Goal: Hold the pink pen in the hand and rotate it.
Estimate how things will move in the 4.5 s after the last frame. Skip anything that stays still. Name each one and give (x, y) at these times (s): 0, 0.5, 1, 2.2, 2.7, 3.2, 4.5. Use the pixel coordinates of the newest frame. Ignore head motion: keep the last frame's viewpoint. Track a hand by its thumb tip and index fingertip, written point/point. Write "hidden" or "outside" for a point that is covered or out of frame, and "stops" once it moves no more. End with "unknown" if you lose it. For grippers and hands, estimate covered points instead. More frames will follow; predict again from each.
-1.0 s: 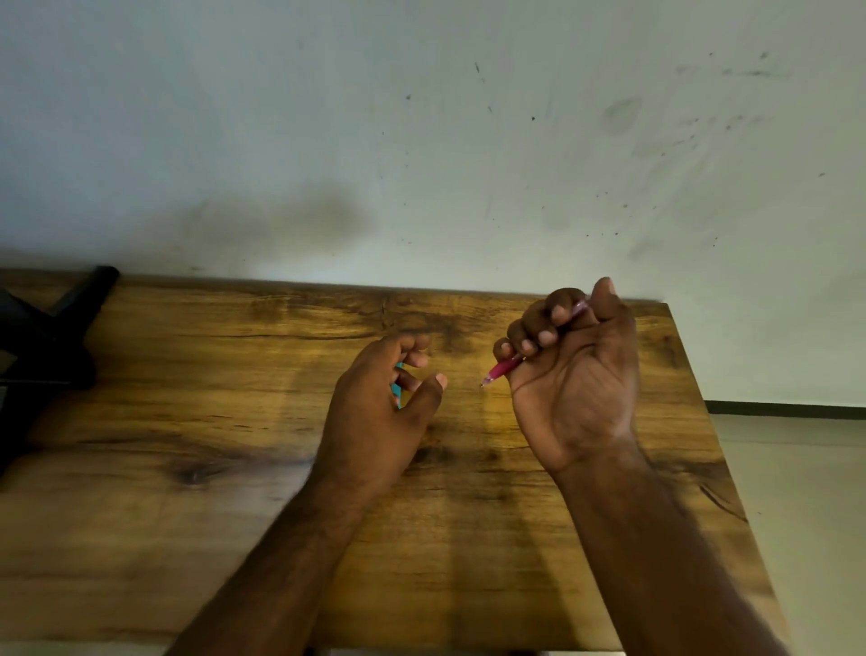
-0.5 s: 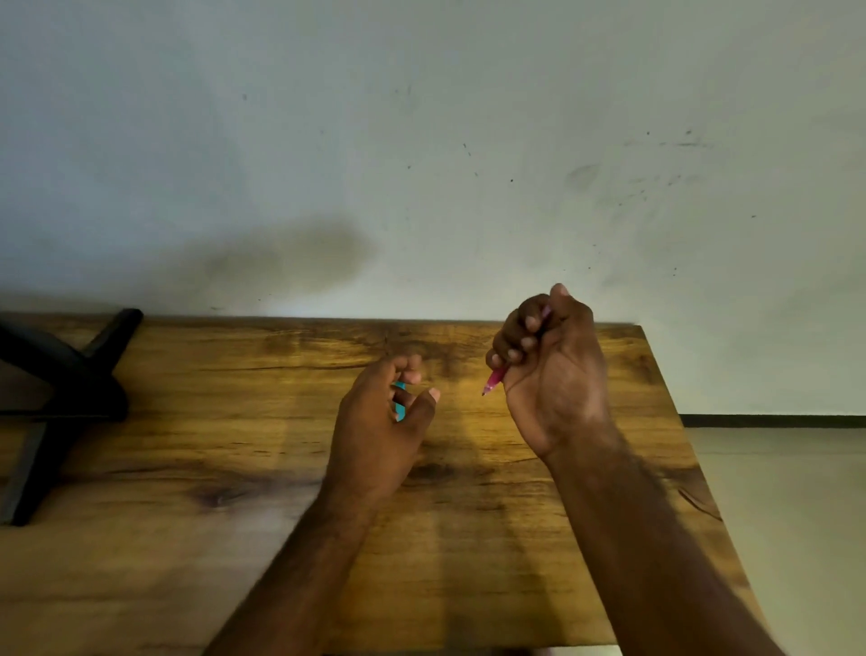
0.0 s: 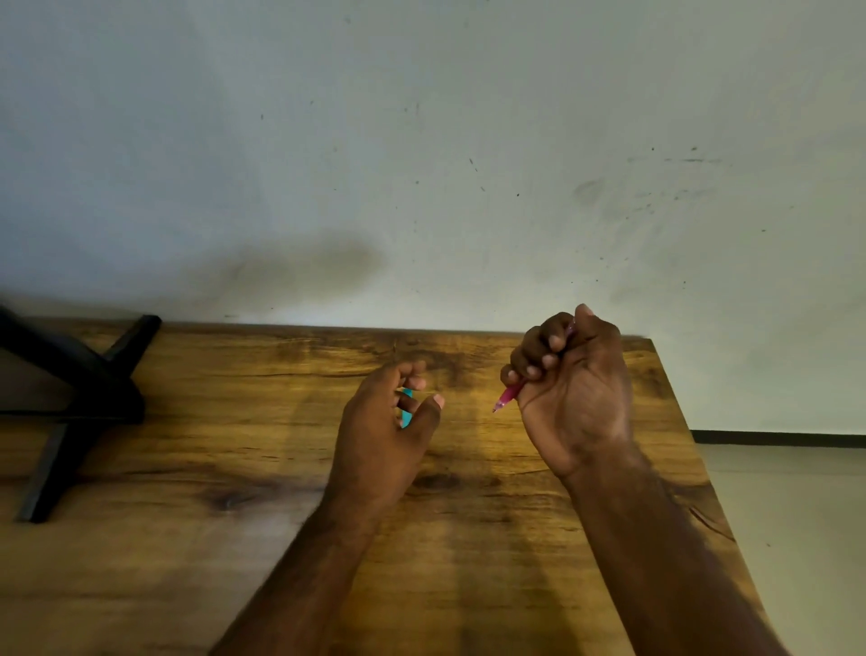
pink mechanical pencil-style pen: (537, 363) (540, 358) (526, 359) (533, 367) (545, 367) (558, 390) (557, 392)
right hand: (576, 309)/(555, 348) (575, 306)/(556, 345) (552, 312)/(534, 351) (582, 324)/(561, 349) (600, 329)/(576, 342) (617, 350)/(593, 378) (616, 357)/(592, 380)

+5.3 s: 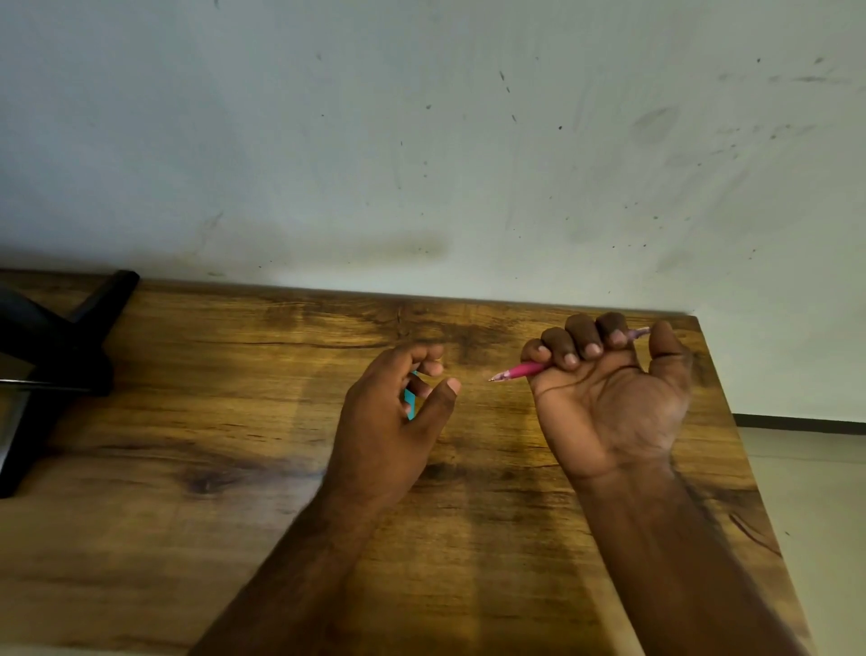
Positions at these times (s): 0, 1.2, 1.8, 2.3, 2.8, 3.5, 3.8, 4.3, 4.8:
pink mechanical pencil-style pen: (571, 354) (580, 375) (571, 378) (572, 379) (571, 378) (568, 375) (570, 377) (564, 370) (500, 398)
small teal lead case: (410, 399) (411, 397) (411, 399) (413, 399) (413, 398) (413, 379) (412, 380) (412, 407) (415, 400)
left hand: (454, 380)/(444, 348) (473, 394)/(450, 350) (478, 397)/(444, 345) (482, 397)/(449, 346) (483, 398)/(450, 350) (443, 380)/(437, 351) (447, 384)/(437, 353) (412, 378)/(423, 354) (411, 398)/(417, 366)
right hand: (648, 319)/(615, 344) (657, 345)/(635, 365) (650, 343)/(622, 363) (651, 349)/(631, 372) (644, 344)/(624, 369) (637, 336)/(609, 350) (640, 342)/(621, 363) (621, 346)/(592, 325) (499, 378)/(497, 361)

